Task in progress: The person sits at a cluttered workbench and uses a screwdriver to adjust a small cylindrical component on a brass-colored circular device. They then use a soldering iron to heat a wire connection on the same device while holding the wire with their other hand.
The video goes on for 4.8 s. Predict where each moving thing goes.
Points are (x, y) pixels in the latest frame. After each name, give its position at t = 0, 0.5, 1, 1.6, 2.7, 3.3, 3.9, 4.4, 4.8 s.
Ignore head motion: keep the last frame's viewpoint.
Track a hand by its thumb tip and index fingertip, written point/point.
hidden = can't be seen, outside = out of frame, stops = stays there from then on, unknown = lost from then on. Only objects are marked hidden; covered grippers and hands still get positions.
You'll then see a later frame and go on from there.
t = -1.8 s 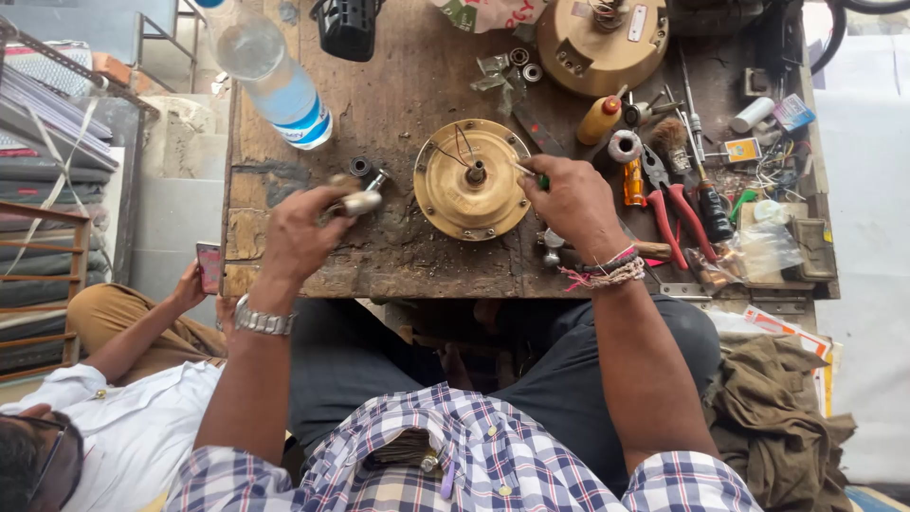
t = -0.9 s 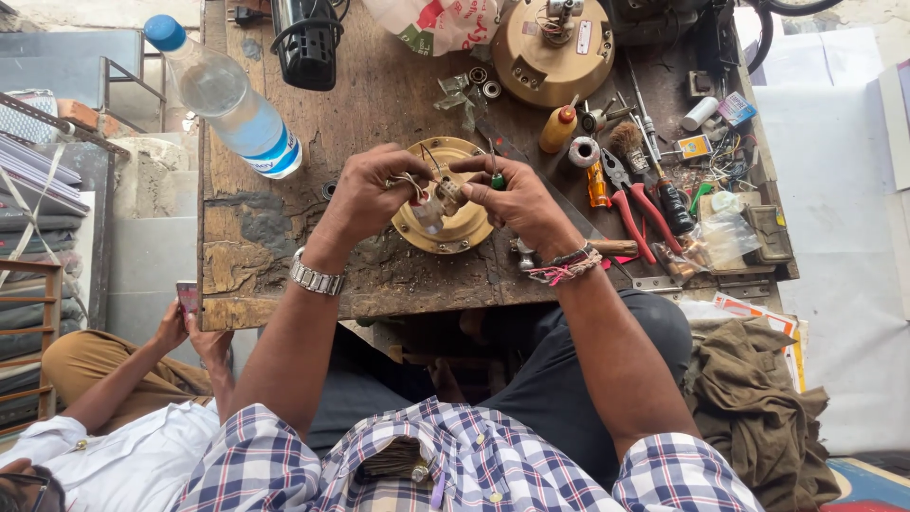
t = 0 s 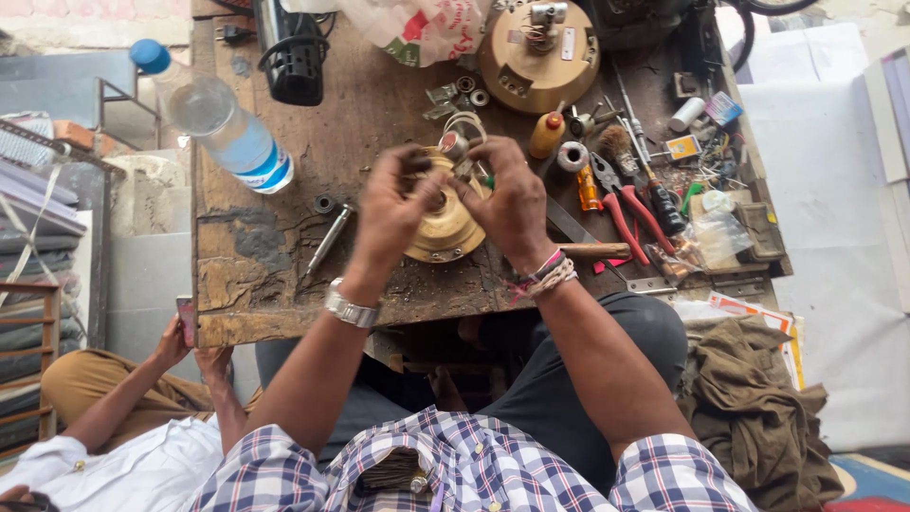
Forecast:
silver cylindrical capacitor with bracket and wires: (454, 148) (450, 158) (447, 168) (438, 169) (446, 178) stops
small green-handled screwdriver: (488, 179) (508, 171) (487, 183) (474, 183) (509, 179) (503, 183) (509, 180) (506, 181) (477, 191)
long steel bolt-like rod: (330, 239) (330, 239) (330, 239) (330, 239) (330, 239) (352, 242) (367, 234) stops
left hand: (438, 181)/(425, 156) (434, 163)/(443, 146) (435, 201)/(427, 180) (436, 200)/(421, 189) (283, 232)/(280, 226) (390, 260)/(368, 260) (294, 234)/(290, 240) (398, 248)/(376, 245) (384, 233)/(365, 224)
right hand: (445, 179)/(473, 152) (463, 174)/(463, 144) (449, 182)/(452, 157) (442, 177)/(441, 148) (484, 169)/(488, 142) (478, 178)/(482, 153) (481, 175)/(489, 150) (481, 179)/(488, 160) (461, 192)/(468, 173)

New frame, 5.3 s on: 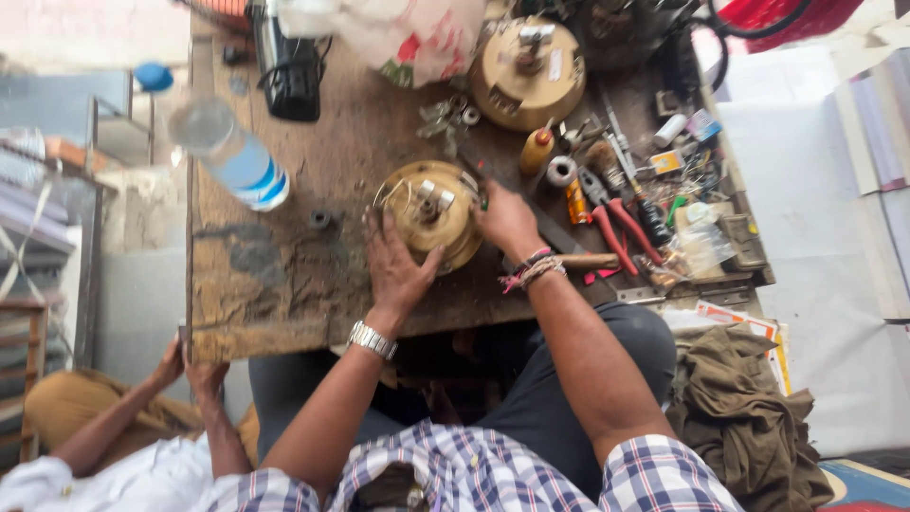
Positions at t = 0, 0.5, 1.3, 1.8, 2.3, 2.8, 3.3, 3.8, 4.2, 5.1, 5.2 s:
brass-colored round fan motor housing: (429, 216) (450, 213) (462, 189) (454, 194) stops
silver cylindrical capacitor with bracket and wires: (438, 195) (438, 195) (428, 201) (421, 212) stops
small green-handled screwdriver: (482, 201) (505, 188) (503, 174) (489, 187) (484, 190) (487, 187) stops
left hand: (451, 237)/(383, 183) (453, 225)/(390, 185) (461, 243)/(403, 174) (452, 238)/(421, 179) (451, 238)/(412, 189) (454, 234)/(415, 183) (454, 233)/(418, 179) (449, 234)/(430, 193) (449, 229)/(434, 195) (450, 232)/(419, 197) (452, 231)/(423, 198)
right hand: (464, 197)/(478, 176) (467, 183)/(481, 193) (464, 179)/(481, 148) (450, 193)/(465, 159) stops

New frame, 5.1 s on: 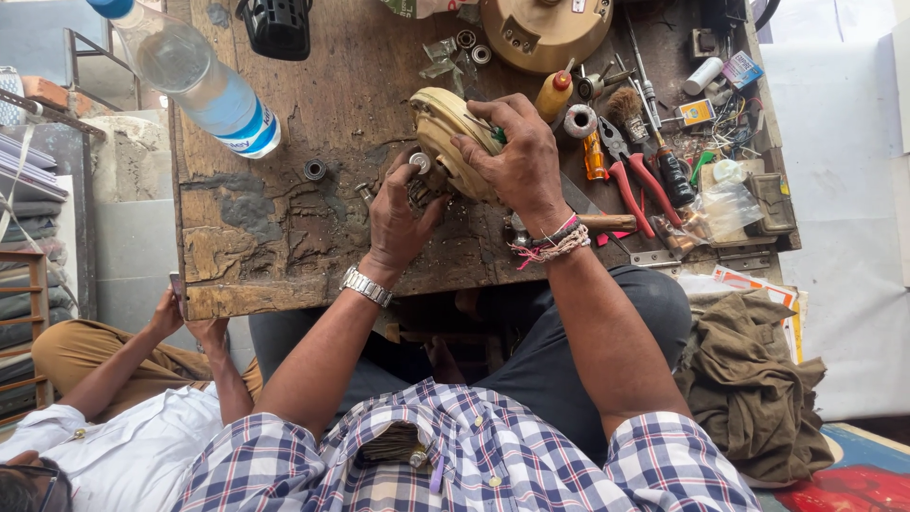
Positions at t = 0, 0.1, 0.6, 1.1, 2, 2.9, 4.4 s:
brass-colored round fan motor housing: (459, 145) (459, 145) (459, 145) (459, 146) (468, 134) stops
silver cylindrical capacitor with bracket and wires: (419, 164) (419, 164) (419, 165) (417, 163) (430, 157) stops
small green-handled screwdriver: (496, 134) (496, 134) (496, 134) (494, 134) (491, 176) (470, 171) (461, 179)
left hand: (456, 187)/(423, 148) (457, 186)/(426, 149) (456, 188)/(425, 153) (450, 187)/(425, 154) (443, 185)/(432, 173) (453, 186)/(439, 177) (443, 191)/(435, 186)
right hand: (456, 140)/(473, 107) (456, 141)/(471, 108) (455, 140)/(472, 109) (455, 141)/(472, 107) (463, 155)/(471, 144) (454, 169)/(459, 156) (443, 172)/(451, 160)

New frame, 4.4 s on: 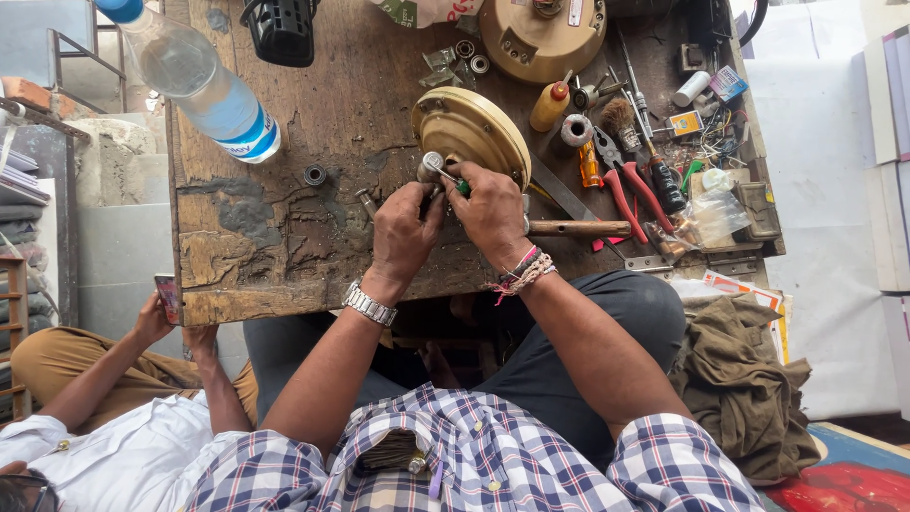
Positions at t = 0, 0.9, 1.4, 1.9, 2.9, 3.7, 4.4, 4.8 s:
right hand: (442, 178)/(449, 167) (442, 180)/(448, 166) (440, 183)/(440, 163) (465, 190)/(471, 183) (459, 181)/(463, 168) (448, 185)/(450, 171) (446, 186)/(451, 167) (445, 179)/(453, 168)

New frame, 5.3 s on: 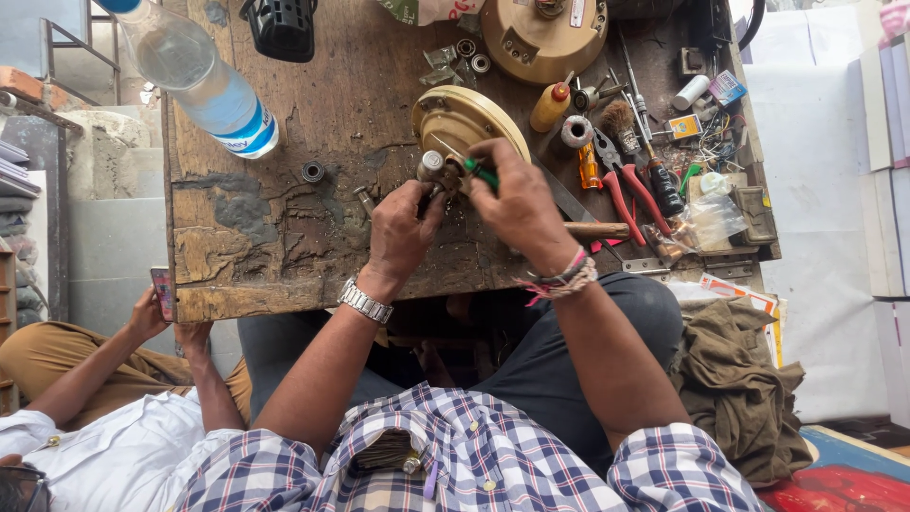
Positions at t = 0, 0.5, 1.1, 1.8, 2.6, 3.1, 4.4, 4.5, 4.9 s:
small green-handled screwdriver: (472, 166) (503, 141) (477, 140) (479, 140) (477, 145) (467, 149) (465, 153) (464, 156) hidden
right hand: (468, 175)/(474, 151) (484, 147)/(487, 125) (462, 149)/(473, 112) (466, 149)/(477, 109) (461, 152)/(474, 112) (451, 159)/(448, 112) (448, 165)/(440, 124) (446, 162)/(444, 118) (456, 160)/(449, 120)

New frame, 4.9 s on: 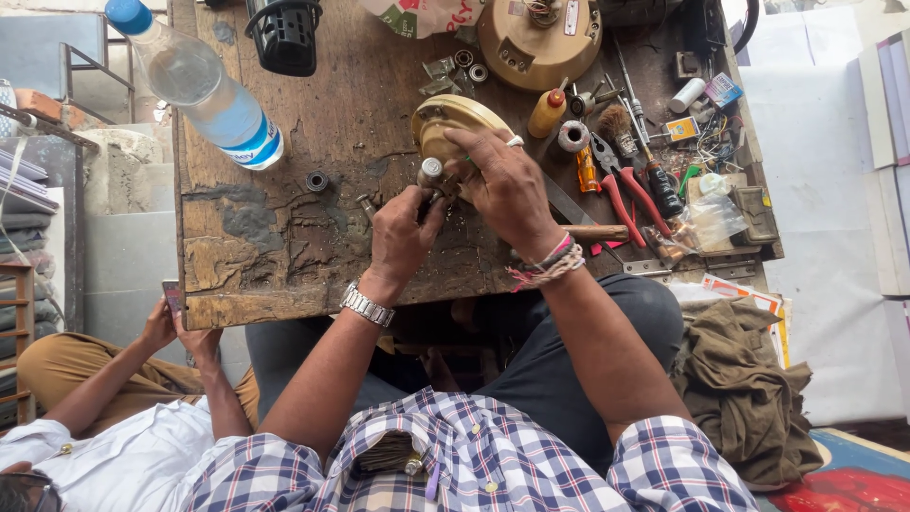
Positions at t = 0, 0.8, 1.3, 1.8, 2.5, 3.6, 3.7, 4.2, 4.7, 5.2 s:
silver cylindrical capacitor with bracket and wires: (429, 169) (429, 170) (431, 169) (432, 168) (431, 167) (429, 171) (430, 172) (428, 173) (428, 171) (438, 139)
small green-handled screwdriver: hidden hidden (462, 166) (463, 165) (463, 164) (471, 161) (469, 163) (459, 171) (476, 156) (525, 147)
left hand: (447, 199)/(434, 194) (447, 199)/(434, 197) (446, 200)/(434, 194) (448, 197)/(435, 193) (448, 196)/(437, 191) (449, 197)/(434, 195) (449, 197)/(432, 197) (450, 197)/(432, 199) (447, 193)/(430, 195) (437, 161)/(432, 164)
right hand: (455, 166)/(447, 128) (459, 169)/(442, 122) (450, 179)/(437, 133) (468, 171)/(447, 120) (454, 177)/(441, 131) (464, 164)/(437, 128) (465, 169)/(437, 136) (460, 168)/(433, 145) (463, 160)/(450, 123) (492, 140)/(513, 130)

